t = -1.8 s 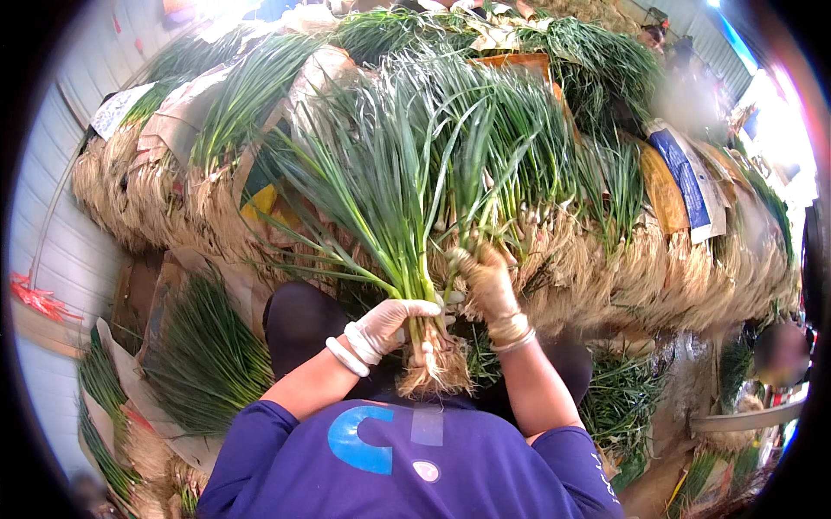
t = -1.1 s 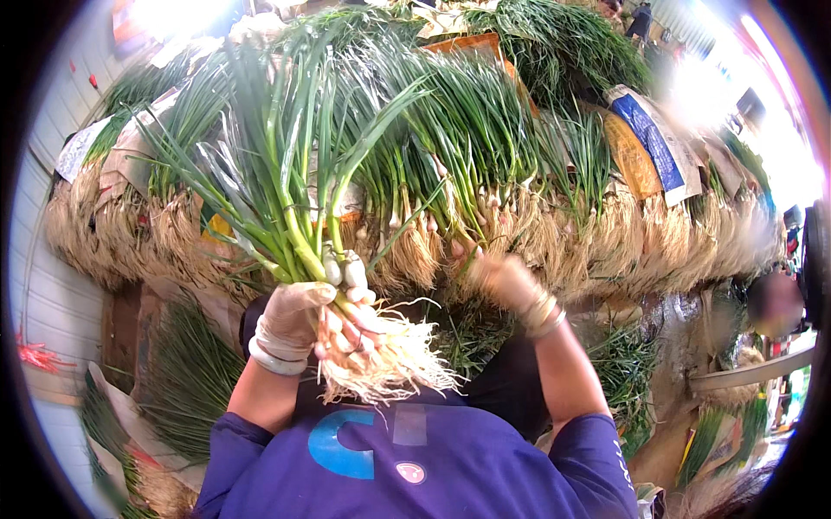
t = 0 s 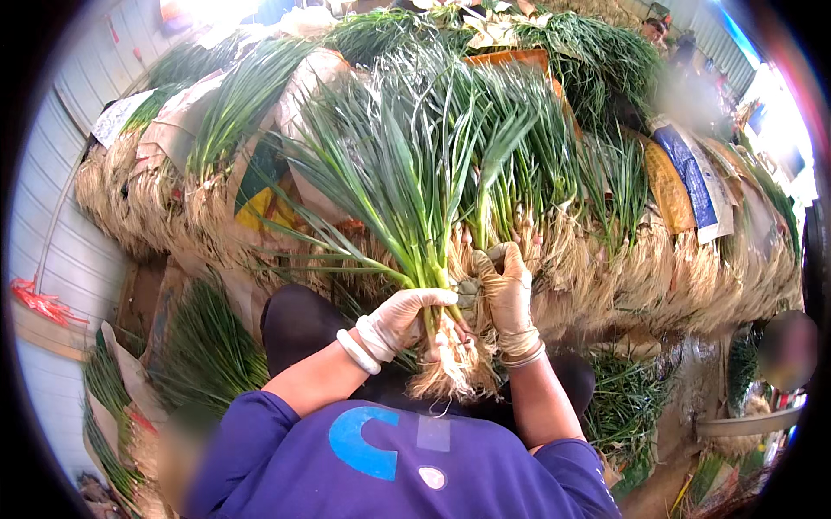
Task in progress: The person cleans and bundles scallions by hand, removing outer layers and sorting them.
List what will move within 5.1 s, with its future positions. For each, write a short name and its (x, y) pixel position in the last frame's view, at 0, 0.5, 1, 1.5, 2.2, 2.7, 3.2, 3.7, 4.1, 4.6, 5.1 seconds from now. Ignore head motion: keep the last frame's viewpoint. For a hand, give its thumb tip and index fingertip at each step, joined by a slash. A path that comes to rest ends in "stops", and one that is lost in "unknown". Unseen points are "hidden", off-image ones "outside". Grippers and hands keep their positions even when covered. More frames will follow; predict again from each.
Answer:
bunch of scallions: (418, 247) (414, 254) (408, 256) (406, 252) (389, 243) (404, 259) (407, 258) (415, 259) (396, 262) (369, 247) (404, 269)
left hand: (447, 297)/(454, 294) (445, 306)/(453, 296) (419, 301)/(438, 299) (418, 297)/(437, 288) (410, 288)/(425, 282) (431, 299)/(441, 296) (426, 305)/(440, 304) (434, 298)/(447, 296) (414, 302)/(439, 287) (389, 293)/(411, 267) (426, 319)/(449, 309)
right hand: (484, 251)/(489, 257) (549, 233)/(547, 219) (439, 301)/(438, 288) (545, 243)/(547, 236) (499, 233)/(500, 234) (479, 247)/(475, 244) (443, 267)/(443, 257) (461, 259)/(456, 255) (614, 290)/(610, 285) (521, 277)/(523, 268) (459, 347)/(464, 338)

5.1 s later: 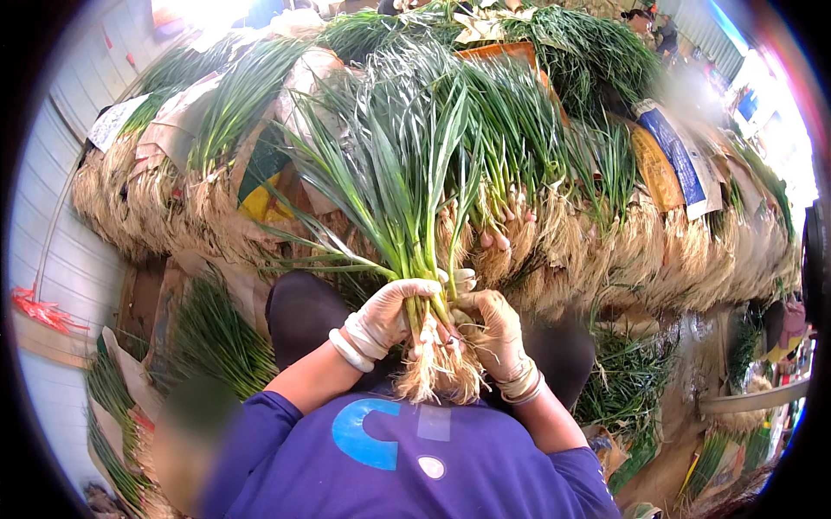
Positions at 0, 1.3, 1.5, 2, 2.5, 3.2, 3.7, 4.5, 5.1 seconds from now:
bunch of scallions: (406, 240) (404, 236) (402, 233) (406, 232) (400, 237) (370, 223) (207, 167) (325, 187) (360, 226)
left hand: (429, 285)/(450, 277) (434, 283)/(449, 284) (441, 279)/(455, 279) (456, 283)/(470, 289) (433, 283)/(456, 282) (397, 255)/(442, 241) (183, 152)/(240, 101) (342, 226)/(361, 210) (389, 270)/(407, 266)
right hand: (462, 314)/(466, 303) (458, 264)/(453, 263) (490, 287)/(493, 291) (410, 253)/(419, 248) (565, 158)/(564, 137) (406, 374)/(388, 339) (461, 266)/(459, 246) (484, 154)/(486, 139) (447, 253)/(453, 246)

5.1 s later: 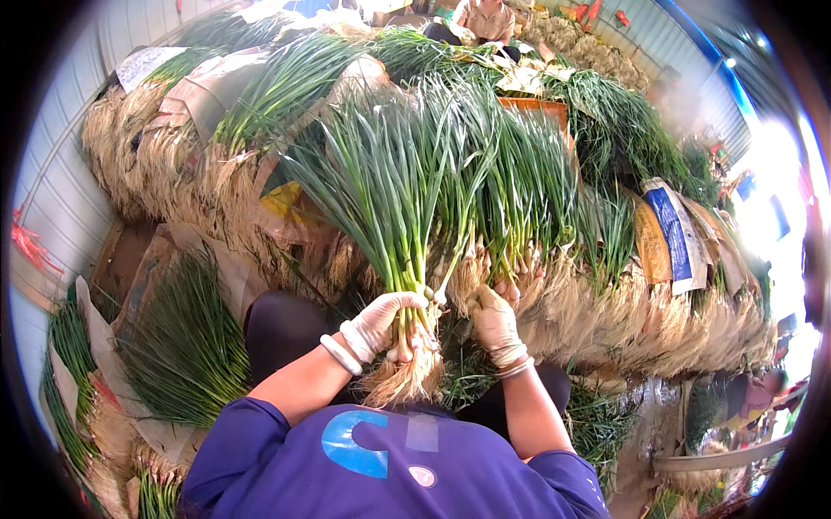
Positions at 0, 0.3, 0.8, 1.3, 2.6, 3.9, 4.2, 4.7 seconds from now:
bunch of scallions: (400, 253) (401, 261) (398, 262) (382, 252) (373, 253) (389, 251) (385, 246) (398, 259)
left hand: (422, 302)/(436, 300) (422, 308)/(436, 305) (408, 307)/(432, 301) (391, 291)/(415, 277) (385, 292)/(413, 284) (387, 303)/(412, 302) (385, 294)/(422, 284) (404, 301)/(429, 299)
right hand: (468, 294)/(473, 289) (447, 253)/(446, 250) (447, 313)/(442, 311) (494, 286)/(503, 281) (446, 285)/(458, 285) (416, 302)/(412, 296) (505, 250)/(504, 245) (450, 312)/(460, 301)

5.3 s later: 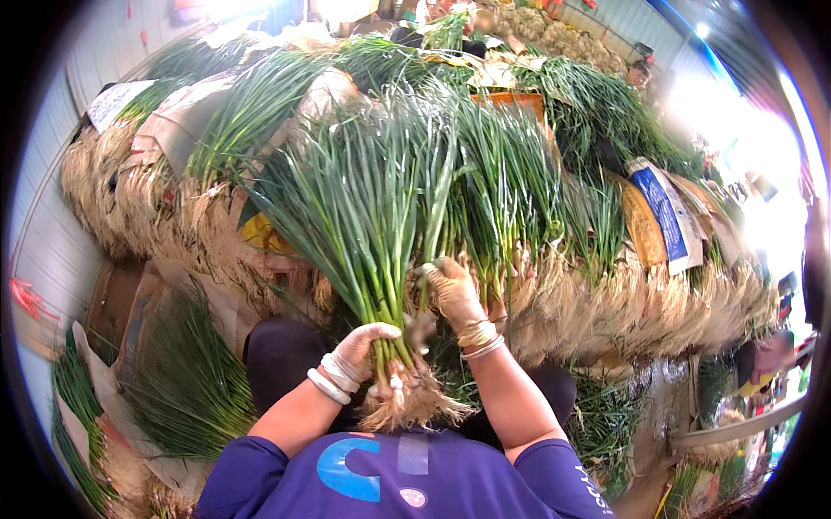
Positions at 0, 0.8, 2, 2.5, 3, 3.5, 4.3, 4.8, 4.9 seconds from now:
bunch of scallions: (375, 283) (366, 289) (380, 292) (376, 292) (339, 279) (381, 293) (398, 289) (382, 283) (377, 284)
scallion with bent leaves: hidden hidden hidden (493, 259) (582, 200) (453, 292) (443, 292) (437, 272) (431, 274)
thin scallion: hidden hidden hidden hidden hidden hidden hidden (560, 244) (621, 243)
left hand: (391, 331)/(412, 323) (386, 334)/(411, 323) (396, 336)/(412, 327) (386, 328)/(417, 316) (346, 312)/(375, 293) (395, 335)/(421, 328) (411, 337)/(434, 338) (390, 331)/(412, 325) (387, 332)/(409, 324)
right hand: (424, 269)/(423, 266) (498, 279)/(492, 256) (418, 315)/(421, 309) (482, 311)/(494, 300) (597, 251)/(588, 246) (434, 345)/(438, 342) (440, 353)/(443, 351) (567, 283)/(560, 280) (623, 277)/(616, 274)

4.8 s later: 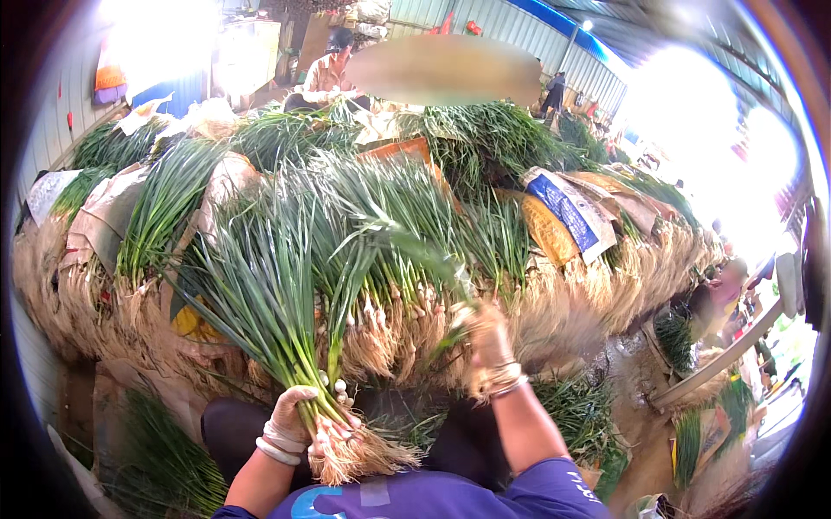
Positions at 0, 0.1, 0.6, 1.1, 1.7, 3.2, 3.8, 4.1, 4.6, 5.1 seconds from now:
bunch of scallions: (293, 350) (290, 352) (306, 347) (310, 352) (299, 348) (310, 323) (321, 339) (318, 341) (323, 344) (312, 342)
thin scallion: (448, 275) (504, 256) (527, 184) hidden hidden hidden hidden hidden hidden hidden
left hand: (311, 391)/(329, 381) (309, 392)/(327, 381) (323, 387)/(353, 382) (339, 391)/(358, 389) (321, 385)/(338, 376) (324, 350)/(337, 336) (341, 376)/(364, 363) (338, 379)/(362, 370) (347, 384)/(367, 383) (332, 379)/(353, 366)
right hand: (464, 308)/(457, 307) (514, 286)/(507, 285) (532, 220)/(536, 214) (347, 346)/(357, 340) (338, 340)/(323, 340) (450, 300)/(453, 295) (363, 348)/(359, 348) (357, 330)/(348, 343) (359, 338)/(362, 332) (365, 330)/(350, 326)

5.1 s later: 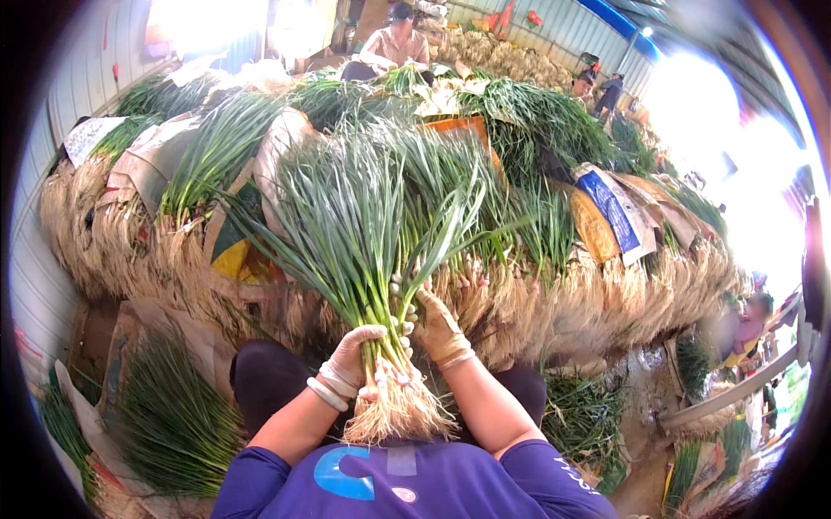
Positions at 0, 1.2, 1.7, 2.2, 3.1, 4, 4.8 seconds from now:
bunch of scallions: (367, 292) (366, 289) (361, 287) (368, 276) (366, 120) (198, 201) (230, 252)
left hand: (381, 331)/(403, 322) (374, 327)/(399, 309) (372, 330)/(399, 314) (364, 317)/(393, 301) (481, 93)/(514, 105) (291, 98)/(374, 86) (318, 159)/(390, 166)
right hand: (419, 289)/(404, 284) (442, 296)/(444, 281) (408, 266)/(413, 253) (438, 239)/(437, 241) (618, 270)/(590, 226) (439, 266)/(421, 258) (373, 311)/(365, 291)

